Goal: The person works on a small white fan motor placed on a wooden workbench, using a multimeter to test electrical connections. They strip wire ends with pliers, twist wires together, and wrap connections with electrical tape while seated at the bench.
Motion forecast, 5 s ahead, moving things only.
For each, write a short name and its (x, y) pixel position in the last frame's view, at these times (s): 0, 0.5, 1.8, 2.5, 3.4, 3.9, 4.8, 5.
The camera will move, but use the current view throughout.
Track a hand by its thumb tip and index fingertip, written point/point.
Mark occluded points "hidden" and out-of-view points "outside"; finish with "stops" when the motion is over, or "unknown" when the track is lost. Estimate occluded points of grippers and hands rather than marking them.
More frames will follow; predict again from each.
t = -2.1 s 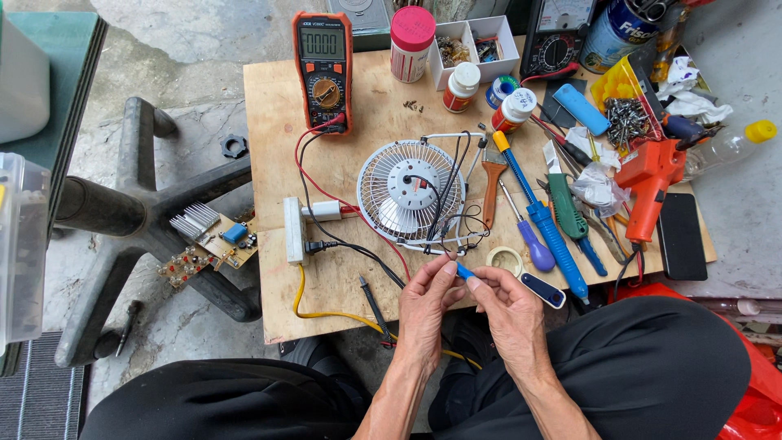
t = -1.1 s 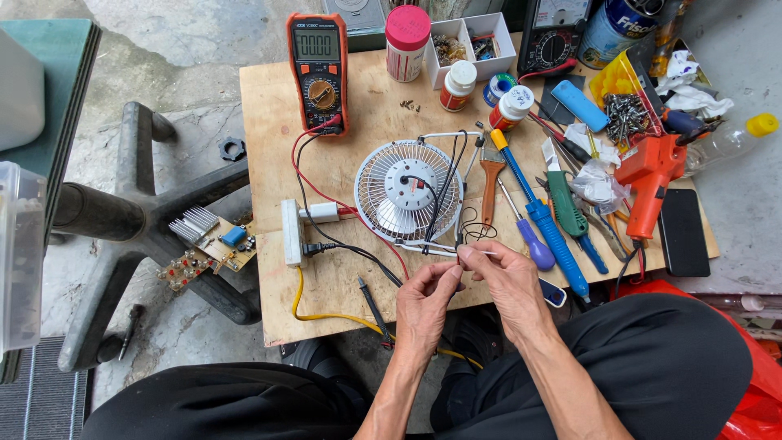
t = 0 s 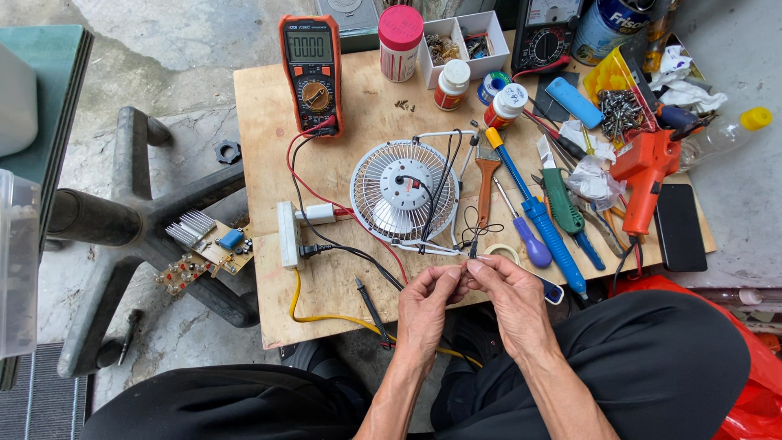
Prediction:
small blue cylindrical battery: (454, 300) (453, 302) hidden (465, 286) hidden hidden (444, 281) (444, 280)
green utility knife: (558, 189) (558, 189) (564, 200) (594, 182) (567, 201) (551, 212) (514, 295) (511, 285)
crumpled whitish plastic bag: (594, 182) (594, 182) hidden (532, 153) (519, 153) (561, 141) stops
thin black fan cable with connector: (473, 246) (475, 246) (472, 243) (473, 235) (463, 241) (464, 237) (459, 237) (458, 235)
left hand: (455, 270)/(464, 270) (464, 275)/(470, 266) (464, 266)/(466, 269) (472, 257)/(470, 257) (447, 249)/(445, 250) (452, 248)/(450, 249) (438, 251)/(452, 243) (442, 261)/(449, 245)
right hand: (470, 266)/(469, 262) (475, 267)/(472, 266) (559, 161)/(570, 152) (586, 154)/(575, 136) (535, 169)/(535, 164) (535, 179)/(550, 152) (491, 252)/(483, 221) (473, 245)/(468, 248)

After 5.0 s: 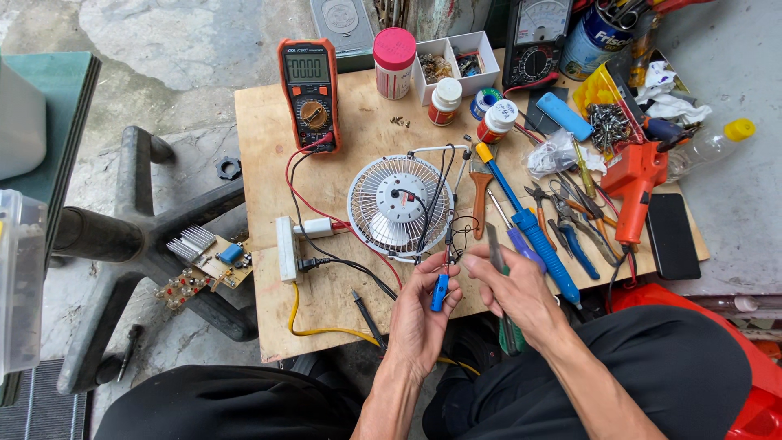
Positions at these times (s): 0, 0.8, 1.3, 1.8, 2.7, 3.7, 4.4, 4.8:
small blue cylindrical battery: (440, 292) (437, 289) (448, 273) (435, 272) (437, 266) stops
green utility knife: (505, 296) (484, 289) (484, 280) (479, 272) (470, 277) stops
thin black fan cable with connector: (452, 248) (447, 240) (450, 231) (446, 240) (434, 240) (446, 239) stops
left hand: (437, 274)/(444, 257) (435, 268)/(432, 251) (458, 281)/(451, 264) (430, 272)/(420, 270) (427, 264)/(424, 268) (411, 260)/(406, 257) (413, 252)/(411, 250) (418, 249)/(419, 246)
right hand: (467, 258)/(462, 260) (450, 255)/(447, 262) (450, 253)/(450, 253) (451, 268)/(446, 263) (440, 273)/(439, 263) stops

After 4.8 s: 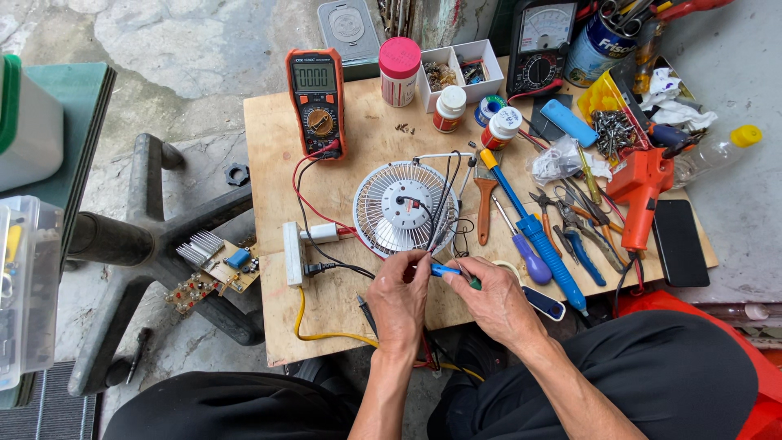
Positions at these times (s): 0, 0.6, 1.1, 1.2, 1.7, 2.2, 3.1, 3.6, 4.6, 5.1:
small blue cylindrical battery: (445, 270) (446, 271) (446, 270) (447, 270) (454, 286) (464, 316) (452, 317) (444, 316) (434, 308) (429, 304)
green utility knife: (474, 282) (474, 284) (474, 283) (474, 283) (493, 303) (506, 310) (506, 310) (507, 305) (496, 316) (492, 319)
thin black fan cable with connector: (455, 242) (454, 242) (454, 241) (454, 241) (453, 252) (471, 259) (471, 264) (468, 261) (460, 261) (457, 261)
left hand: (424, 255)/(424, 253) (425, 256)/(422, 259) (424, 256)/(423, 258) (424, 256)/(422, 258) (440, 270)/(435, 273) (467, 286)/(470, 288) (458, 287)/(469, 291) (457, 286)/(460, 283) stops
right hand: (449, 275)/(442, 265) (448, 275)/(441, 265) (448, 274)/(442, 264) (448, 274)/(442, 264) (461, 295)/(454, 285) (471, 275)/(474, 275) (475, 279)/(471, 280) (502, 294)/(495, 255) (475, 312)/(463, 276) (473, 312)/(463, 278)

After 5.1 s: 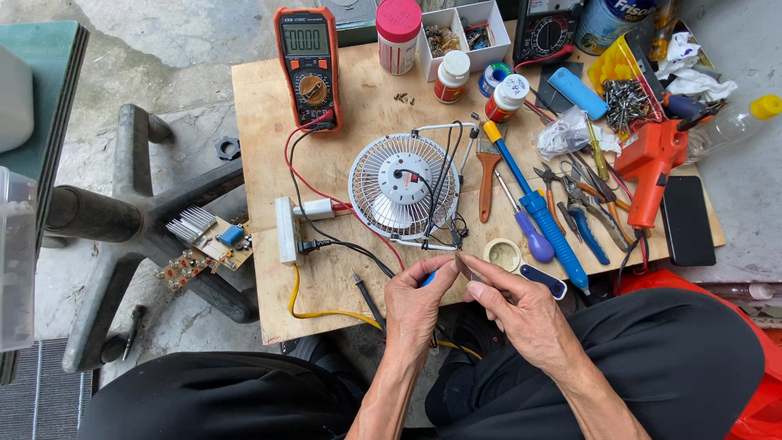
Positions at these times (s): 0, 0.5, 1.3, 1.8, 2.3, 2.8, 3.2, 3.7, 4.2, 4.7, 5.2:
green utility knife: (492, 297) (498, 312) (493, 297) (491, 299) (492, 299) (491, 300) (509, 320) (513, 323) (504, 320) (501, 317) (492, 304)

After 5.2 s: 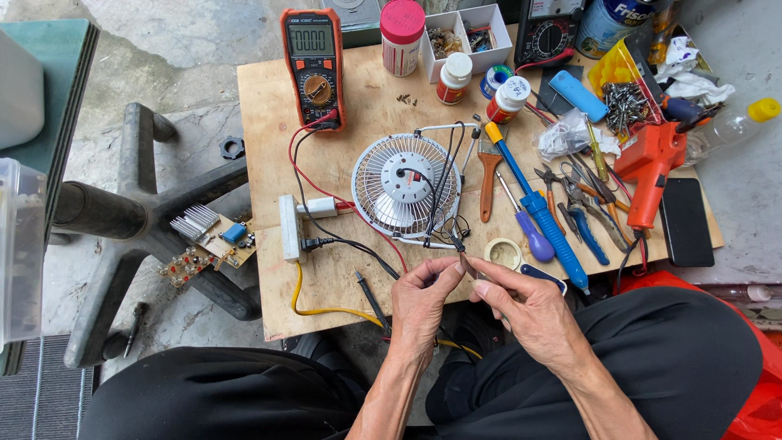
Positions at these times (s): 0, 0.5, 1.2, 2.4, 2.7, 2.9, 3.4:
green utility knife: (494, 301) (492, 301) (492, 301) (511, 316) stops

